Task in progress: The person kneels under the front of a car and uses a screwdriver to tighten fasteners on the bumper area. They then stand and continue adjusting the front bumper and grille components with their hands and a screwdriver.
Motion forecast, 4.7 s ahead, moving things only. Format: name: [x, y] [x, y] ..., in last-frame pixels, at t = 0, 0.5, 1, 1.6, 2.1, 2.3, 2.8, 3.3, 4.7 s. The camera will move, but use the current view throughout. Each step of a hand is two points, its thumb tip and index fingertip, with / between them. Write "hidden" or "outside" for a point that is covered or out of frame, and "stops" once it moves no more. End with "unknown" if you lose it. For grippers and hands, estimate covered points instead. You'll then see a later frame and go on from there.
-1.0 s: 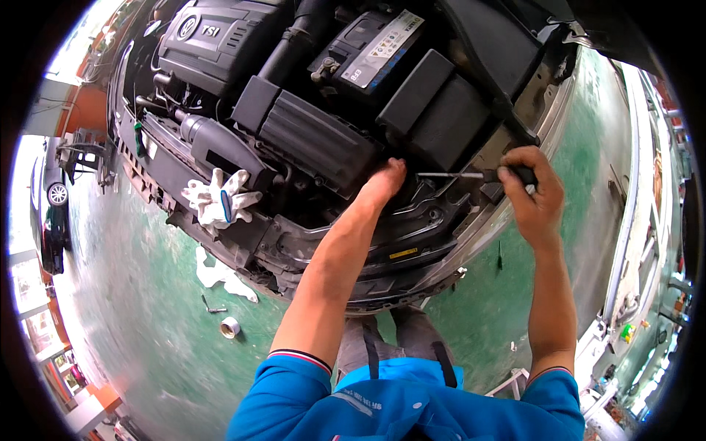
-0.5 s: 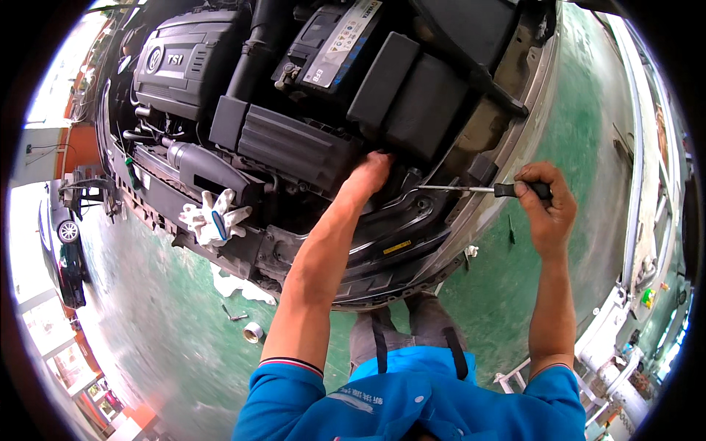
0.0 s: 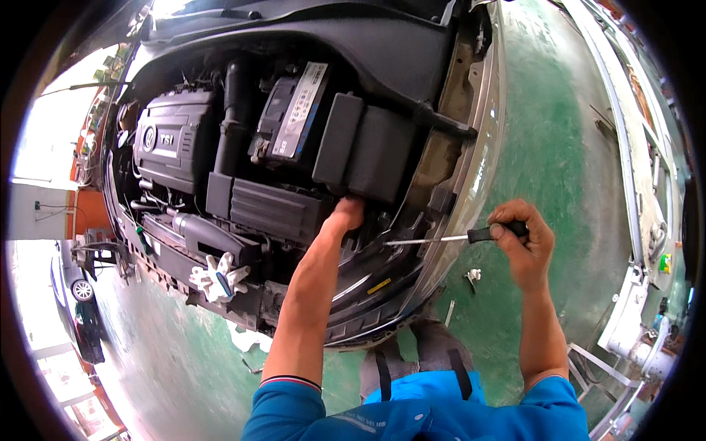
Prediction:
black-handled screwdriver: [462, 237] [462, 228] [390, 215] [376, 215] [374, 214] [372, 213] [357, 215] hidden [356, 211]
left hand: [359, 211]/[363, 201] [359, 215]/[360, 209] [357, 214]/[359, 212] [348, 240]/[346, 235] [351, 240]/[348, 235] [351, 240]/[349, 236] [356, 235]/[348, 225] [379, 210]/[371, 209] [363, 214]/[364, 214]
right hand: [498, 229]/[503, 220] [503, 230]/[509, 218] [401, 214]/[406, 206] [384, 209]/[390, 200] [380, 205]/[386, 196] [378, 204]/[385, 195] [367, 204]/[372, 191] [366, 215]/[361, 198] [363, 206]/[360, 193]

